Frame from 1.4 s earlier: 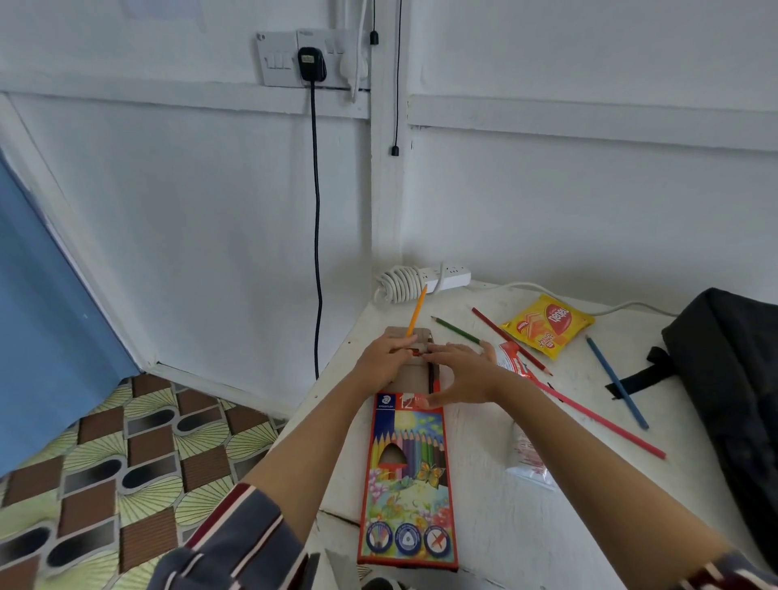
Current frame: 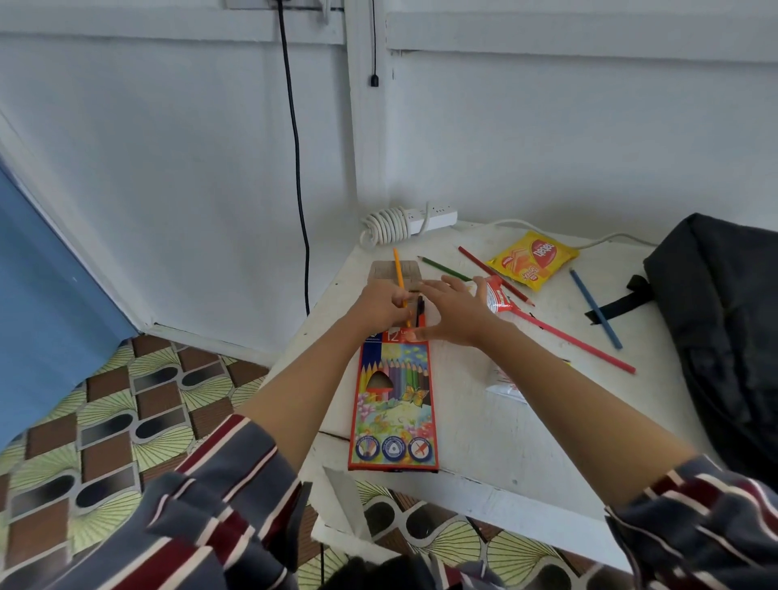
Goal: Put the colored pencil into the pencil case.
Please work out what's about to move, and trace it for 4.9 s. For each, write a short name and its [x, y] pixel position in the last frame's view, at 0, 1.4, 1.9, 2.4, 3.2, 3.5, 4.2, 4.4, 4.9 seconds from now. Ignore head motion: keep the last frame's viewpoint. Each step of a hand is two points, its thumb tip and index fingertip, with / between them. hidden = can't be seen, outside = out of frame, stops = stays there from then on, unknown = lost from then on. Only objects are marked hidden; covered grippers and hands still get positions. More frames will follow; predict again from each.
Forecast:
yellow pencil: [402, 287] [407, 306] [413, 316] stops
green pencil: [446, 270] [446, 270] [446, 270] [446, 270] [461, 281] [460, 281] [451, 273] [450, 260] [448, 258]
dark red pencil: [496, 276] [496, 276] [496, 276] [496, 276] [497, 280] [496, 280] [477, 271] [476, 282] [477, 257]
small red and silver snack packet: [491, 294] [491, 294] [491, 294] [491, 294] [491, 294] [491, 294] [469, 288] [459, 284] [470, 289]
left hand: [410, 309]/[416, 294] [413, 313]/[416, 294] [416, 320]/[420, 298] [428, 273]/[431, 265] [459, 259]/[454, 256] [460, 263]/[454, 263] [461, 269]/[455, 262] [457, 269]/[456, 263] [456, 257]/[456, 249]
right hand: [405, 331]/[413, 281] [404, 333]/[415, 283] [404, 333]/[418, 282] [440, 281]/[441, 262] [479, 259]/[465, 261] [477, 266]/[465, 262] [480, 269]/[471, 271] [485, 265]/[472, 270] [479, 246]/[472, 245]

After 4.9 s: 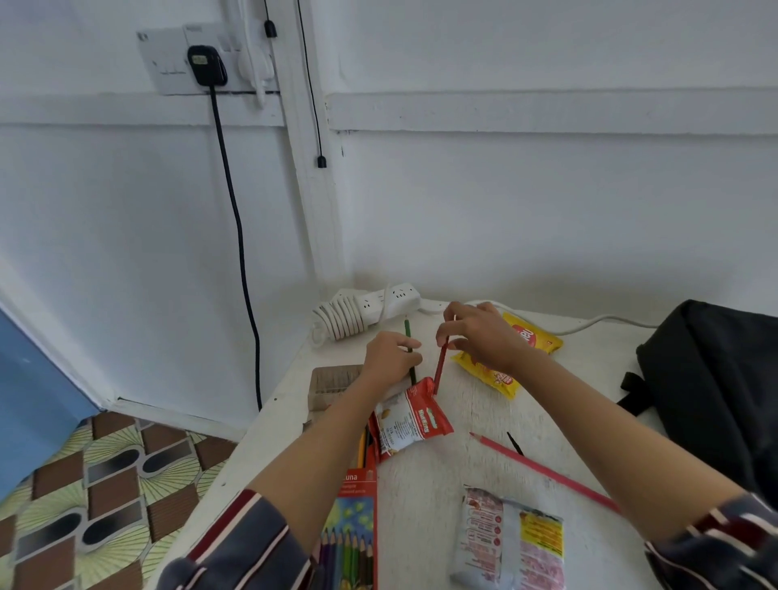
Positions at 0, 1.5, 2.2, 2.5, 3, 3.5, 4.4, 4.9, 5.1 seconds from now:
green pencil: [411, 354] [308, 403] [327, 400] [328, 400] [333, 396] [345, 412] [356, 435] [357, 440] [358, 445]
dark red pencil: [442, 354] [345, 397] [358, 422] [361, 432] [362, 445] stops
left hand: [419, 355]/[420, 343] [312, 411]/[315, 366] [331, 405]/[334, 363] [331, 408]/[334, 367] [335, 400]/[336, 361] [360, 424]/[362, 397] [356, 445]/[356, 429] [356, 453]/[363, 415] [357, 445]/[361, 434]
right hand: [444, 342]/[435, 340] [346, 395]/[339, 370] [343, 480]/[348, 406] [340, 481]/[348, 411] [339, 481]/[351, 412] [338, 483]/[352, 409] [340, 480]/[361, 394] [341, 480]/[357, 402] [341, 481]/[355, 404]

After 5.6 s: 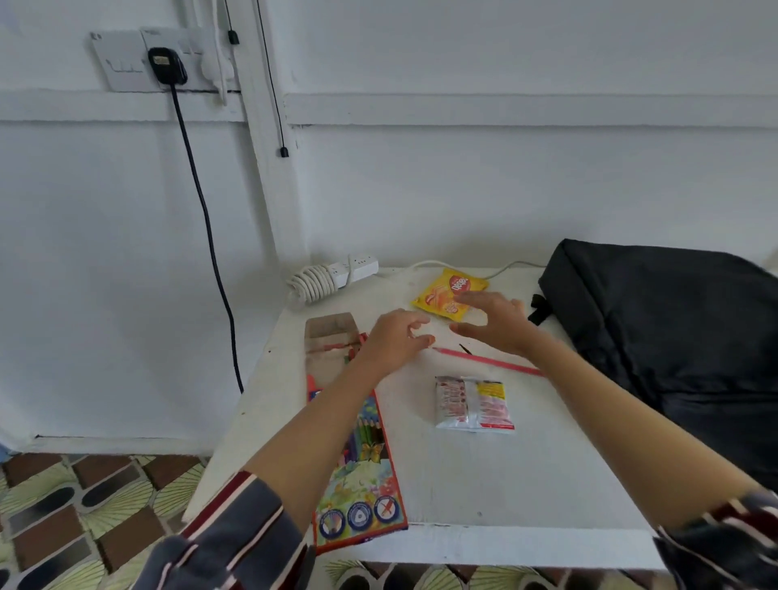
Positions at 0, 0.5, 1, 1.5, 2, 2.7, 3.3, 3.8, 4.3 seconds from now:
pinkish-red pencil: [489, 361] [511, 362] [496, 367] [489, 372] [492, 325] [313, 336] [301, 337] [304, 338] [308, 335]
blue pencil: [511, 330] [511, 330] [510, 331] [515, 334] [517, 301] [351, 318] [330, 345] [337, 362] [341, 369]
left hand: [432, 334]/[427, 314] [470, 362]/[476, 348] [455, 340]/[474, 343] [480, 343]/[469, 323] [483, 301]/[483, 303] [324, 325]/[312, 304] [313, 337]/[310, 308] [314, 343]/[312, 310] [312, 335]/[307, 307]
right hand: [449, 323]/[451, 294] [511, 320]/[503, 300] [508, 327]/[490, 309] [504, 332]/[491, 313] [510, 299]/[496, 284] [348, 325]/[342, 301] [332, 353]/[325, 336] [335, 400]/[329, 357] [335, 399]/[332, 364]

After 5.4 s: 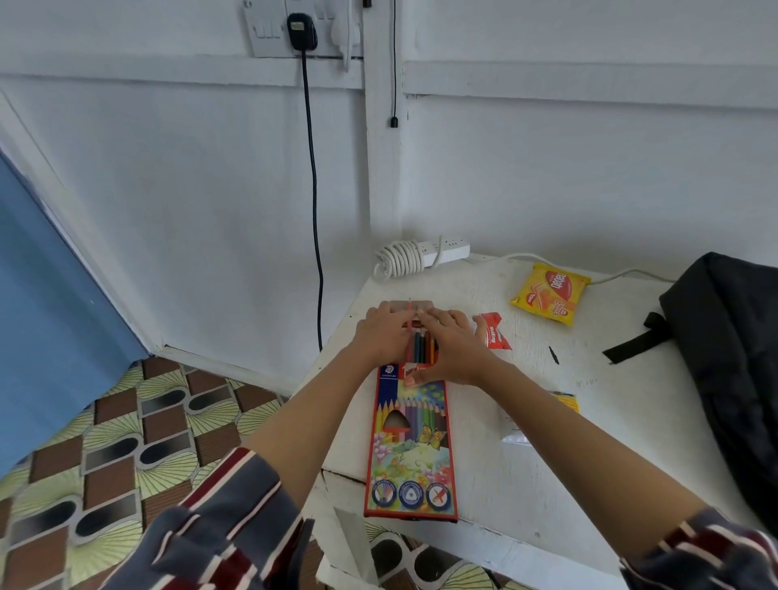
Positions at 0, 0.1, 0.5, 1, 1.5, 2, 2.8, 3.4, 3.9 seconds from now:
left hand: [417, 329]/[417, 314] [414, 340]/[416, 316] [417, 353]/[418, 324] [412, 358]/[410, 342] [419, 333]/[422, 331] [504, 297]/[509, 284] outside outside outside
right hand: [403, 376]/[417, 307] [403, 376]/[417, 311] [405, 374]/[412, 326] [403, 375]/[411, 331] [407, 356]/[410, 331] [523, 310]/[529, 283] outside outside outside

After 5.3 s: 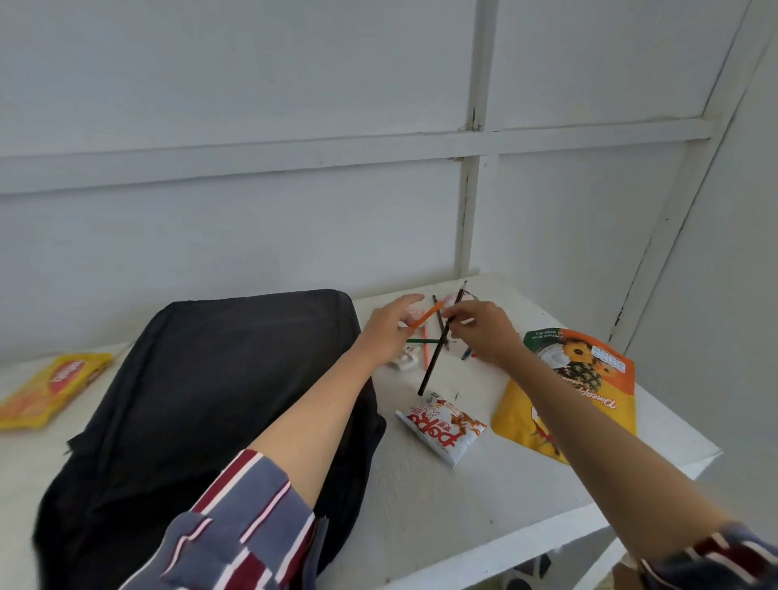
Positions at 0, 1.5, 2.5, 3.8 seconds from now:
orange pencil: [423, 317] outside outside outside
black pencil: [442, 338] outside outside outside
left hand: [408, 327]/[423, 296] outside outside outside
right hand: [455, 324]/[442, 315] outside outside outside

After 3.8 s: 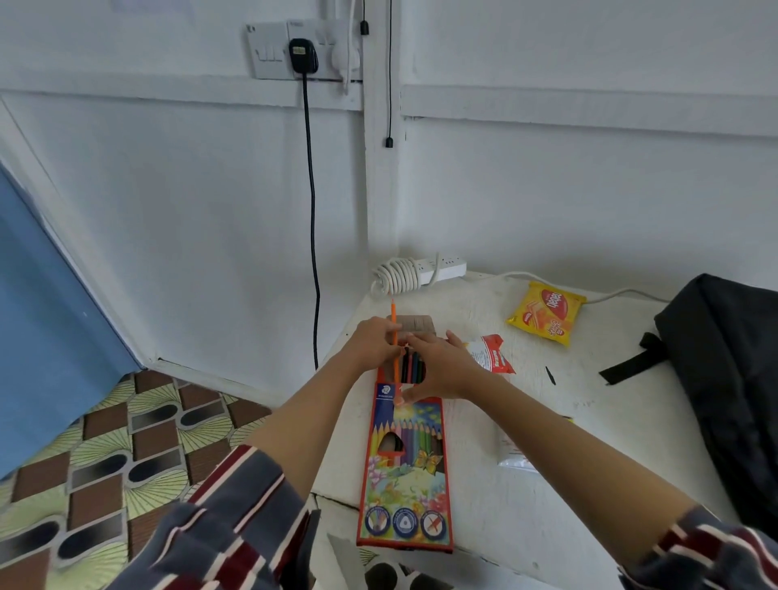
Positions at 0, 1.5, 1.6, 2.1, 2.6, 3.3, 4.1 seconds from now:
orange pencil: [396, 347] [400, 362] [400, 361] [400, 367] [404, 367] hidden hidden
left hand: [401, 348]/[399, 323] [397, 376]/[402, 351] [399, 375]/[402, 347] [399, 374]/[402, 360] [417, 328]/[415, 327] [575, 311]/[576, 294] outside
right hand: [394, 396]/[400, 332] [393, 392]/[402, 348] [393, 393]/[402, 345] [393, 392]/[402, 350] [407, 359]/[402, 334] [601, 328]/[594, 310] outside

